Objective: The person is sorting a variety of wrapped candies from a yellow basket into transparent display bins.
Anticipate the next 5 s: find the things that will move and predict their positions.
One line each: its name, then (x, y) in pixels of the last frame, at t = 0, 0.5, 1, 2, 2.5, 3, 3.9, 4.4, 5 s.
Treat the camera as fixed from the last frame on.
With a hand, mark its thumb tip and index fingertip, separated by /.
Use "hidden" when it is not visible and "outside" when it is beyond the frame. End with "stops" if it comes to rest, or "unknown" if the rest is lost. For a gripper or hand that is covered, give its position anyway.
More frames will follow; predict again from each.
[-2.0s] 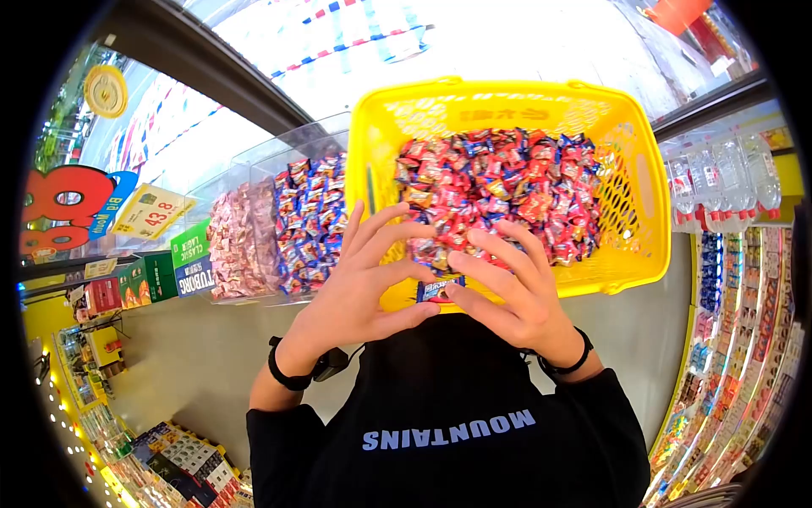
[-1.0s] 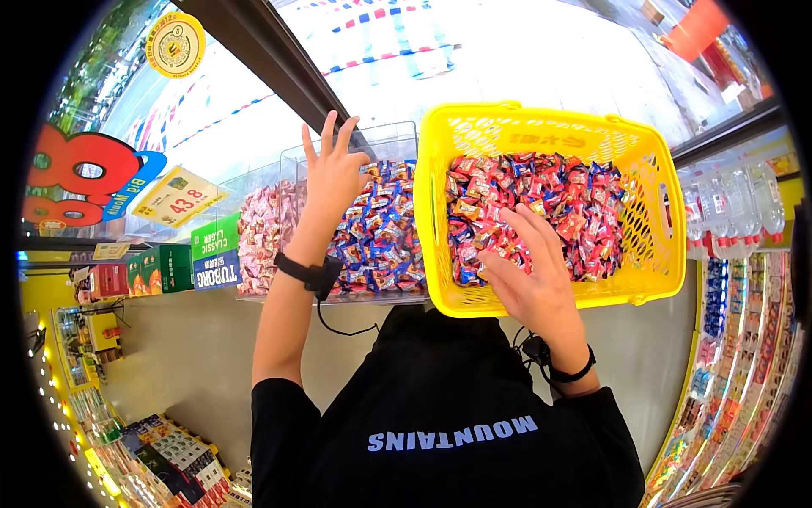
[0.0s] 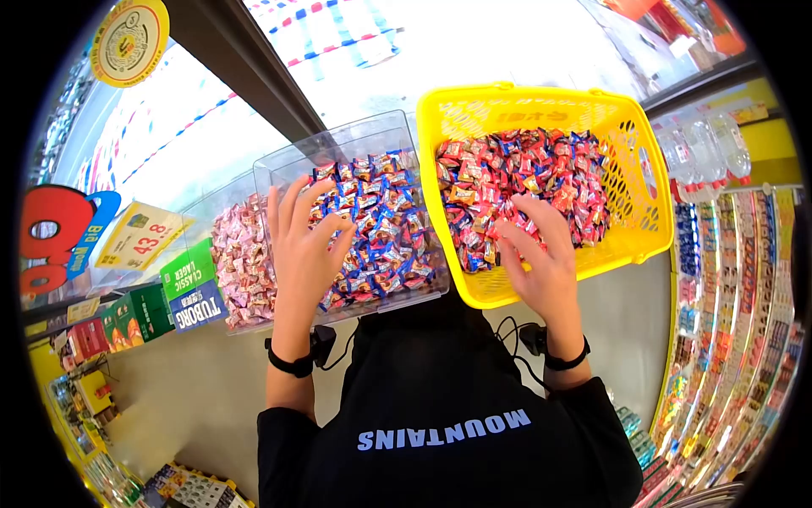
blue wrapped candy: hidden hidden hidden hidden (511, 170) (538, 242) (549, 263) (421, 302) (313, 225)
left hand: (346, 227)/(339, 229) (390, 234)/(393, 211) (511, 231)/(519, 208) (520, 243)/(525, 225) (519, 241)/(523, 221) (532, 253)/(525, 234) (536, 272)/(532, 266) (406, 306)/(400, 300) (284, 267)/(281, 230)
right hand: (507, 240)/(501, 222) (517, 243)/(511, 224) (611, 240)/(614, 225) (521, 178)/(507, 149) (517, 174)/(519, 166) (551, 239)/(548, 230) (561, 262)/(564, 248) (445, 304)/(435, 294) (316, 231)/(316, 216)

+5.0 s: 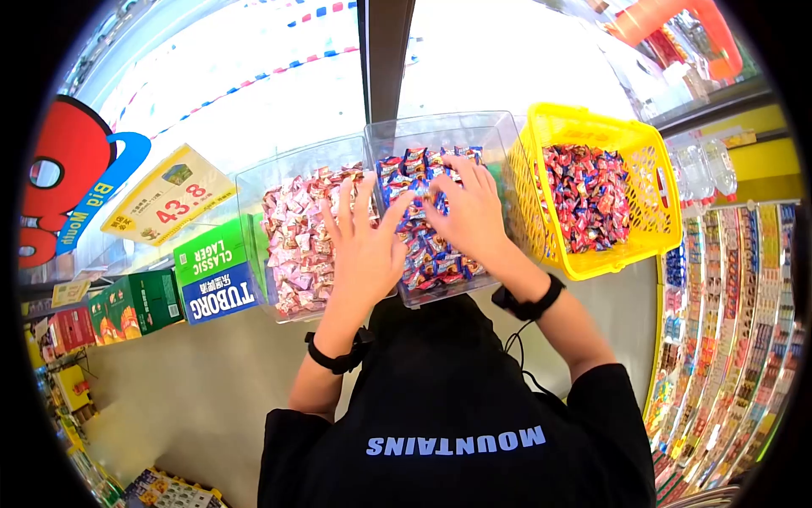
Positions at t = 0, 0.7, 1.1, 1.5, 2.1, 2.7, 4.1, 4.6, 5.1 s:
blue wrapped candy: hidden hidden hidden hidden hidden hidden (610, 251) (568, 254) (557, 251)
left hand: (393, 238)/(405, 196) (392, 240)/(408, 190) (472, 244)/(475, 194) (586, 236)/(591, 195) (588, 242)/(599, 206) (586, 239)/(597, 206) (606, 265)/(611, 244) (558, 262)/(566, 248) (548, 261)/(545, 250)
right hand: (430, 205)/(436, 190) (449, 240)/(445, 219) (531, 261)/(528, 241) (621, 242)/(623, 226) (601, 194)/(591, 178) (580, 186)/(569, 177) (614, 254)/(616, 246) (591, 264)/(596, 246) (566, 253)/(571, 241)

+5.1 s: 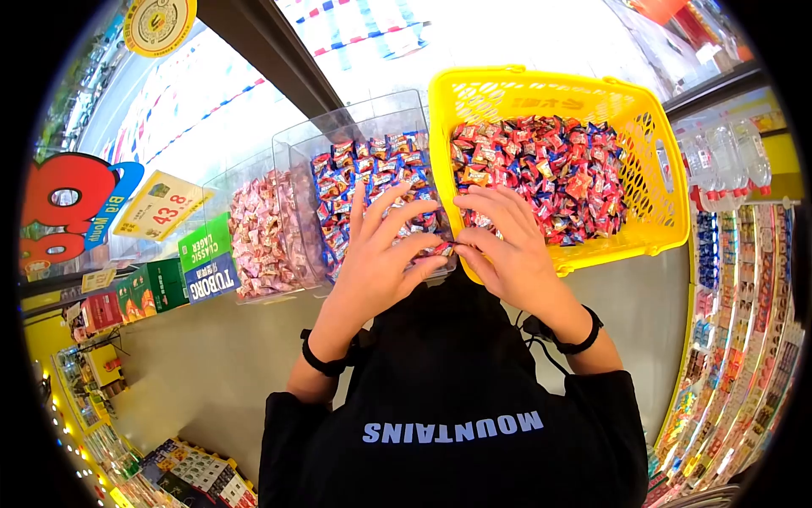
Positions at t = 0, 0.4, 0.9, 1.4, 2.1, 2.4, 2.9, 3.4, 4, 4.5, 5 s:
blue wrapped candy: (445, 249) (373, 213) hidden hidden hidden hidden hidden hidden hidden hidden hidden
left hand: (437, 261)/(429, 248) (373, 220)/(363, 216) (374, 221)/(365, 213) (420, 239)/(417, 196) (520, 225)/(523, 178) (522, 212)/(521, 174) (520, 211)/(525, 179) (526, 215)/(528, 185) (528, 216)/(526, 189) (526, 214)/(526, 185) (531, 223)/(541, 198)
right hand: (461, 251)/(461, 237) (451, 250)/(451, 224) (450, 248)/(450, 223) (451, 238)/(451, 204) (547, 243)/(556, 207) (600, 225)/(606, 198) (600, 231)/(600, 208) (569, 181)/(557, 162) (521, 177)/(506, 168) (524, 182)/(504, 171) (555, 216)/(544, 191)

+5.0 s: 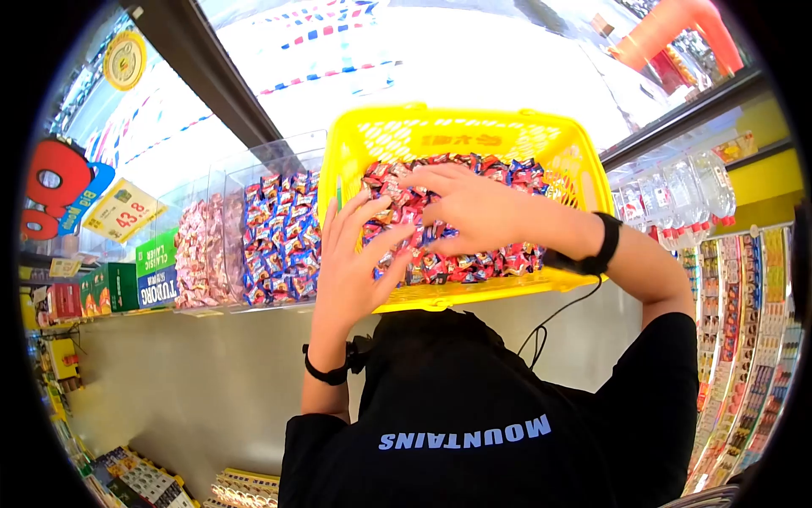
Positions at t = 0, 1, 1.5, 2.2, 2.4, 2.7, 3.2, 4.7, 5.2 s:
blue wrapped candy: (431, 234) (455, 275) (407, 291) (258, 289) (251, 278) (258, 265) (259, 262) hidden hidden
left hand: (404, 255)/(409, 230) (439, 284)/(434, 275) (392, 307)/(394, 287) (258, 297)/(250, 282) (252, 287)/(244, 272) (249, 269)/(247, 259) (248, 266)/(244, 260) (398, 276)/(402, 240) (403, 262)/(398, 230)
right hand: (436, 249)/(426, 225) (472, 275)/(475, 264) (419, 301)/(421, 287) (264, 294)/(258, 281) (258, 286)/(257, 272) (264, 276)/(269, 263) (272, 267)/(270, 258) (444, 301)/(451, 265) (487, 285)/(488, 254)

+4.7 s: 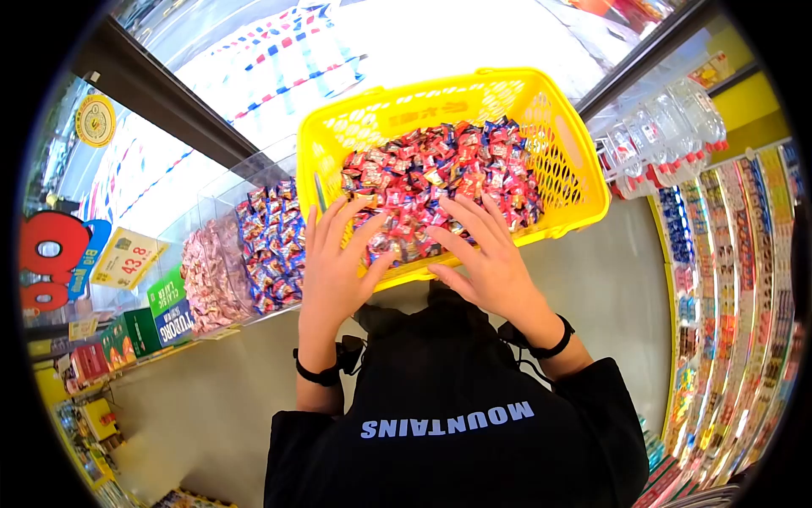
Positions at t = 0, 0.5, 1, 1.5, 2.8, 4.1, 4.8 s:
blue wrapped candy: hidden hidden hidden hidden (450, 240) (283, 306) hidden
left hand: (386, 253)/(381, 217) (389, 238)/(377, 208) (386, 239)/(382, 212) (385, 239)/(377, 217) (435, 236)/(443, 227) (284, 317)/(269, 299) (290, 265)/(275, 240)
right hand: (435, 268)/(432, 230) (475, 243)/(467, 212) (413, 203)/(391, 172) (406, 183)/(395, 160) (473, 262)/(453, 237) (298, 304)/(289, 291) (332, 261)/(317, 248)

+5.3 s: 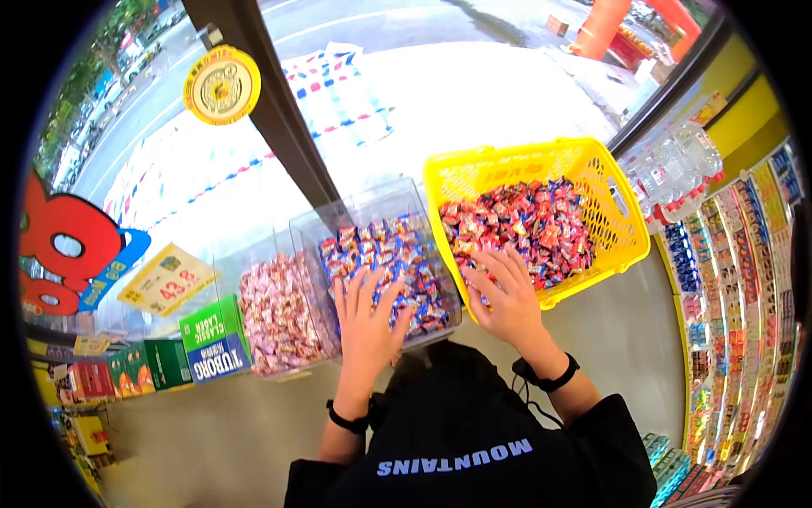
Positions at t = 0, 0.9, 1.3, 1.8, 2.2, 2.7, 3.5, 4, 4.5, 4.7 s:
left hand: (405, 311)/(399, 285) (539, 290)/(537, 263) (536, 271)/(533, 247) (533, 268)/(531, 248) (532, 268)/(531, 250) (534, 271)/(530, 251) (576, 289)/(578, 278) (562, 295)/(566, 285) (567, 286)/(565, 279) (574, 286)/(577, 269)
right hand: (474, 288)/(468, 272) (566, 282)/(568, 265) (591, 262)/(589, 248) (580, 246)/(574, 234) (542, 265)/(526, 256) (534, 266)/(527, 257) (586, 289)/(587, 276) (586, 295)/(589, 281) (587, 280)/(592, 263) (588, 281)/(592, 262)

